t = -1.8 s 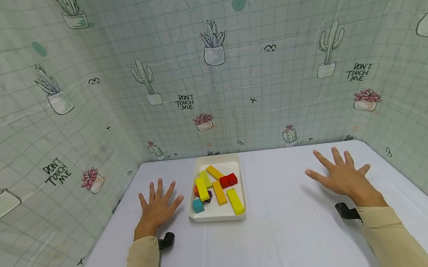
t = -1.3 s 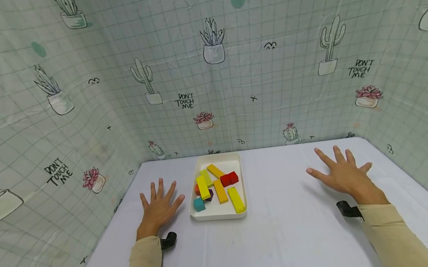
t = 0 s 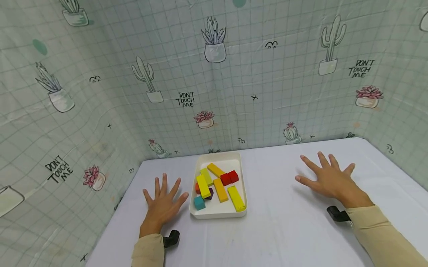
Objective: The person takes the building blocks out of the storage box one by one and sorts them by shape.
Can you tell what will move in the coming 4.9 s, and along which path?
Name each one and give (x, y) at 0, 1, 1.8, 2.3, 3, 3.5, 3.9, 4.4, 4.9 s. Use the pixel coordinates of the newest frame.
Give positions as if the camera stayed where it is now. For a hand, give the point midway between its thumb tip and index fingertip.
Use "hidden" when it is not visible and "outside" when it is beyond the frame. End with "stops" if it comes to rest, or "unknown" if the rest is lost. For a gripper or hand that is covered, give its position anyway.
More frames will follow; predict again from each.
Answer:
left hand: (185, 186) (188, 186) (194, 183) stops
right hand: (299, 166) (288, 170) (266, 172) (248, 171) (231, 180) (232, 185) (232, 187) (231, 188) (227, 186)

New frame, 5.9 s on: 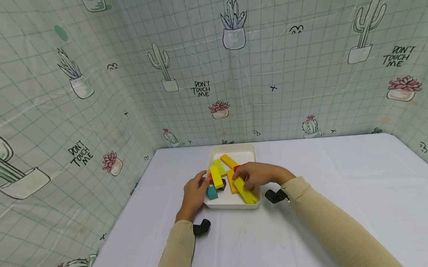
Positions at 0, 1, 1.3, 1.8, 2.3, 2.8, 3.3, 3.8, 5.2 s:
yellow rectangular block: (245, 191) (245, 176) (251, 173) (263, 173) (276, 168) (277, 170) (275, 169) stops
right hand: (240, 185) (245, 166) (250, 165) (264, 164) (278, 160) (279, 161) (276, 162) (275, 162) (277, 168)

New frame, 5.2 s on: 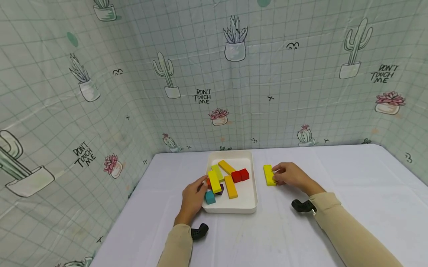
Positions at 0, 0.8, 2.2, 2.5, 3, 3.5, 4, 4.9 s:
yellow rectangular block: (215, 182) (215, 182) (215, 182) (215, 182) (215, 181) (214, 181) (215, 181) (231, 170)
right hand: (273, 174) (266, 167) (228, 174) (223, 174) (222, 174) (218, 176) (218, 177) (234, 166)

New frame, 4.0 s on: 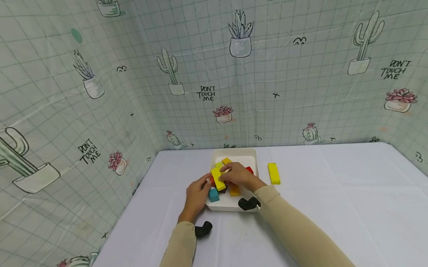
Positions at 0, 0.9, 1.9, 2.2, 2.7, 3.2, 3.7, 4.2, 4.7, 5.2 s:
yellow rectangular block: (219, 179) (235, 169) (257, 171) (266, 170) (279, 168) (284, 171) stops
right hand: (222, 175) (238, 164) (260, 163) (269, 162) (282, 161) (287, 164) (286, 167) stops

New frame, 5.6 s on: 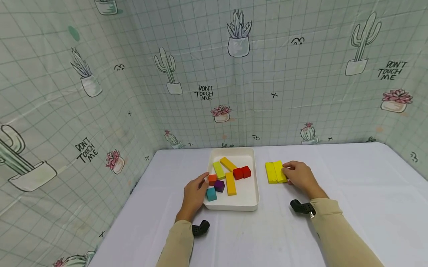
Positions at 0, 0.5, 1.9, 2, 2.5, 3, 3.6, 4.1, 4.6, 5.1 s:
orange-yellow rectangular block: (231, 184) (231, 184) (231, 184) (231, 184) (230, 184) (229, 184) (228, 184) (224, 186) (221, 187) (221, 186)
right hand: (283, 167) (284, 169) (238, 171) (236, 173) (234, 183) (234, 186) (229, 181) (226, 183) (225, 183) (225, 179)

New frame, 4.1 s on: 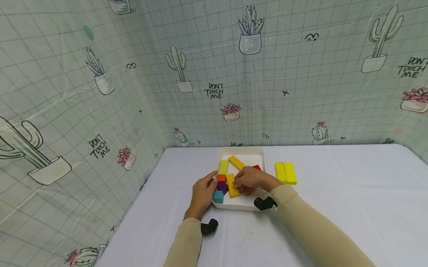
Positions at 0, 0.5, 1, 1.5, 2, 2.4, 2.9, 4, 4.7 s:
orange-yellow rectangular block: (233, 185) (229, 186) (229, 185) (228, 184) (227, 186) (228, 188) (232, 186) (256, 174) (278, 174)
right hand: (235, 182) (234, 182) (234, 179) (231, 176) (228, 177) (229, 178) (235, 176) (257, 165) (279, 164)

